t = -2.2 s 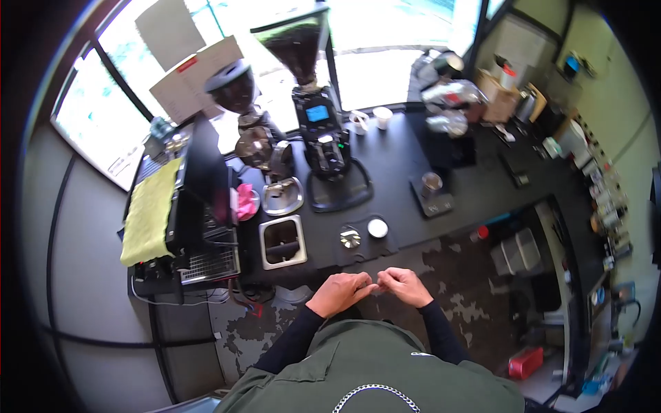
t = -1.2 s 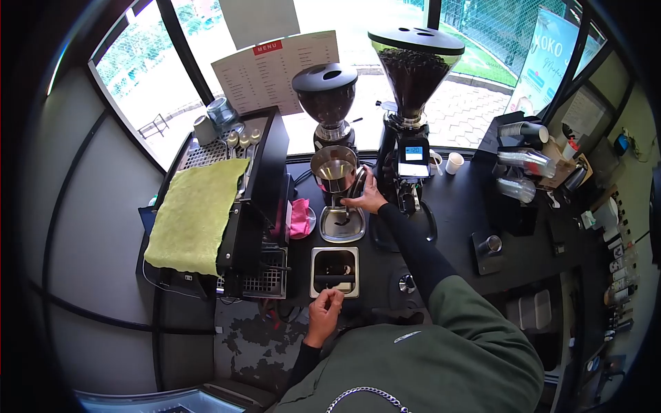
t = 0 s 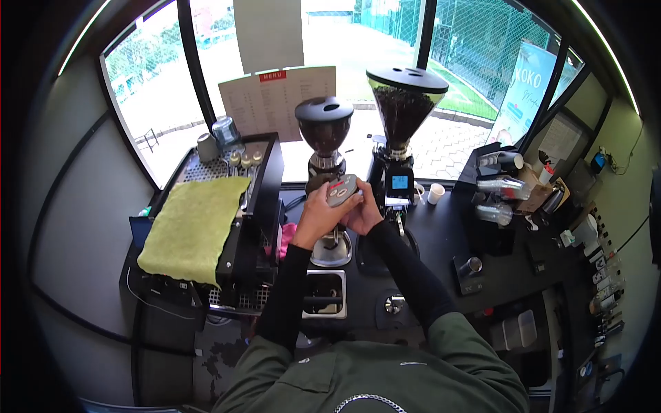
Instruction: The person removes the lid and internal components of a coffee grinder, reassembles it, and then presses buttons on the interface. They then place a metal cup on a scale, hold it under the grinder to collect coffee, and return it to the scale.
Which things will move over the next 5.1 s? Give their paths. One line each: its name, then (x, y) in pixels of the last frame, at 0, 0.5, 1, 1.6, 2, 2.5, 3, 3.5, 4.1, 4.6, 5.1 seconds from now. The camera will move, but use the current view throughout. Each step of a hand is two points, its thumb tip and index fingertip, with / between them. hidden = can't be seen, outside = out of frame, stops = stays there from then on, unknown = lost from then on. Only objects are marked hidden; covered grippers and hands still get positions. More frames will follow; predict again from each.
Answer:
round grinder lid with buttons: (342, 190) (336, 185) (329, 184) stops
left hand: (358, 200)/(328, 184) (351, 204)/(328, 176) (344, 199)/(320, 171) (348, 204)/(317, 172) (343, 202)/(317, 174) (334, 197)/(312, 175) (338, 208)/(304, 184) (315, 266)/(316, 255) (398, 310)/(402, 309) (423, 316)/(419, 339) (427, 345)/(419, 357)
right hand: (360, 177)/(332, 185) (351, 144)/(327, 168) (336, 162)/(334, 156) (337, 166)/(332, 164) (338, 180)/(343, 174) (317, 189)/(333, 173) (308, 201)/(315, 180) (330, 249)/(333, 228) (379, 310)/(372, 307) (476, 282)/(485, 275) (462, 275)/(475, 261)

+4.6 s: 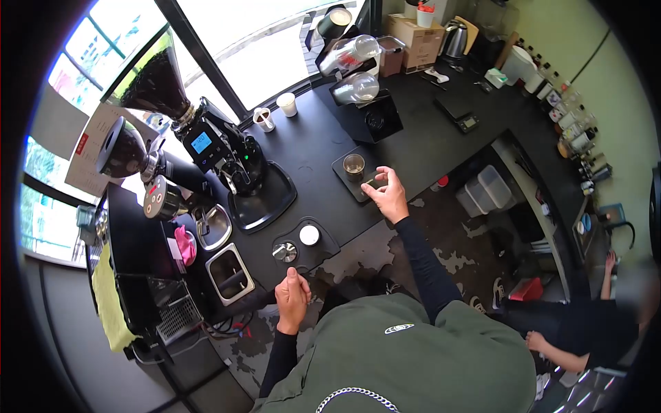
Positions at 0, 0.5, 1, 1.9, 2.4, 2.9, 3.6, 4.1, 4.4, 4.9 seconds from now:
small metal dosing cup: (353, 166) (353, 168) (362, 162) (361, 161) (361, 161) (361, 161) (361, 161) (343, 178) (245, 247) (189, 216)
left hand: (290, 271)/(305, 294) (324, 293)/(322, 310) (300, 230)/(298, 248) (310, 208)/(308, 227) (326, 205)/(325, 222) (367, 234)/(366, 249) (408, 242)/(398, 257) (349, 241)/(332, 234) (264, 252)/(231, 240) (196, 213)/(185, 217)
right hand: (362, 186)/(376, 171) (347, 182)/(358, 157) (352, 173)/(362, 151) (384, 203)/(391, 175) (385, 202)/(388, 176) (386, 205)/(389, 178) (384, 193)/(392, 162) (339, 194)/(337, 171) (263, 251)/(250, 231) (276, 231)/(272, 221)

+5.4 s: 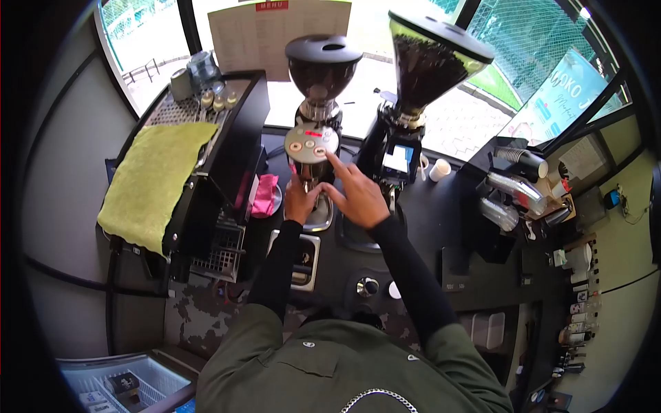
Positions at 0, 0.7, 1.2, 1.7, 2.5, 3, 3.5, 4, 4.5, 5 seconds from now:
left hand: (322, 186)/(302, 174) (301, 253)/(297, 246) (223, 249)/(217, 252) (206, 255)/(199, 250) (343, 312)/(340, 282) (370, 380)/(351, 383) (378, 377)/(364, 384) (328, 268)/(315, 263) (334, 160)/(300, 129) (333, 164)/(296, 124)
right hand: (332, 189)/(334, 153) (319, 192)/(325, 147) (318, 190)/(324, 148) (314, 189)/(324, 147) (339, 328)/(334, 292) (396, 393)/(392, 380) (395, 385)/(391, 367) (377, 340)/(372, 327) (366, 305)/(362, 294) (362, 279)/(358, 268)

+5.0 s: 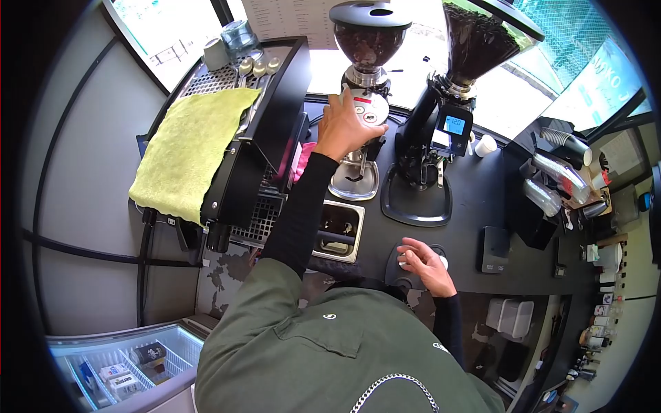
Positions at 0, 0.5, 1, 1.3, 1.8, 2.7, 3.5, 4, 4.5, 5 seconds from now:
right hand: (408, 252)/(404, 240) (390, 248)/(387, 238) (408, 251)/(405, 232) unknown

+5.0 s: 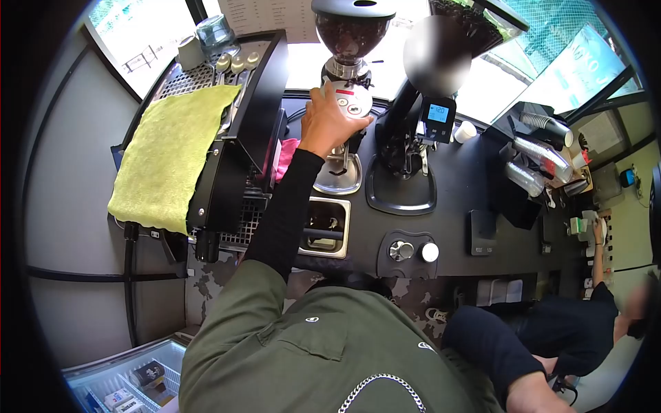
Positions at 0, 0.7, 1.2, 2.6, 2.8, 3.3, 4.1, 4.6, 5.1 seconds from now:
left hand: (368, 124)/(326, 84) (370, 123)/(325, 84) (369, 123)/(325, 83) (368, 124)/(323, 84) (369, 123)/(323, 83) (369, 121)/(329, 81) (372, 123)/(326, 84) (350, 108)/(318, 89) (347, 110)/(318, 90)

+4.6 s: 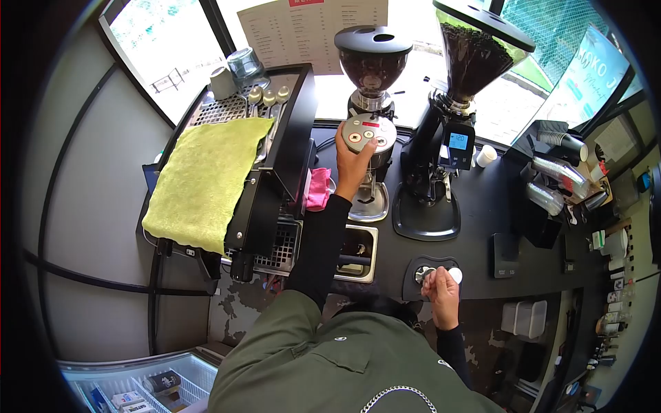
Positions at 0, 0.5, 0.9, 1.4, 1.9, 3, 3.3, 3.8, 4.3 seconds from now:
right hand: (441, 267)/(431, 283) (434, 269)/(427, 284) (426, 268)/(421, 283) stops

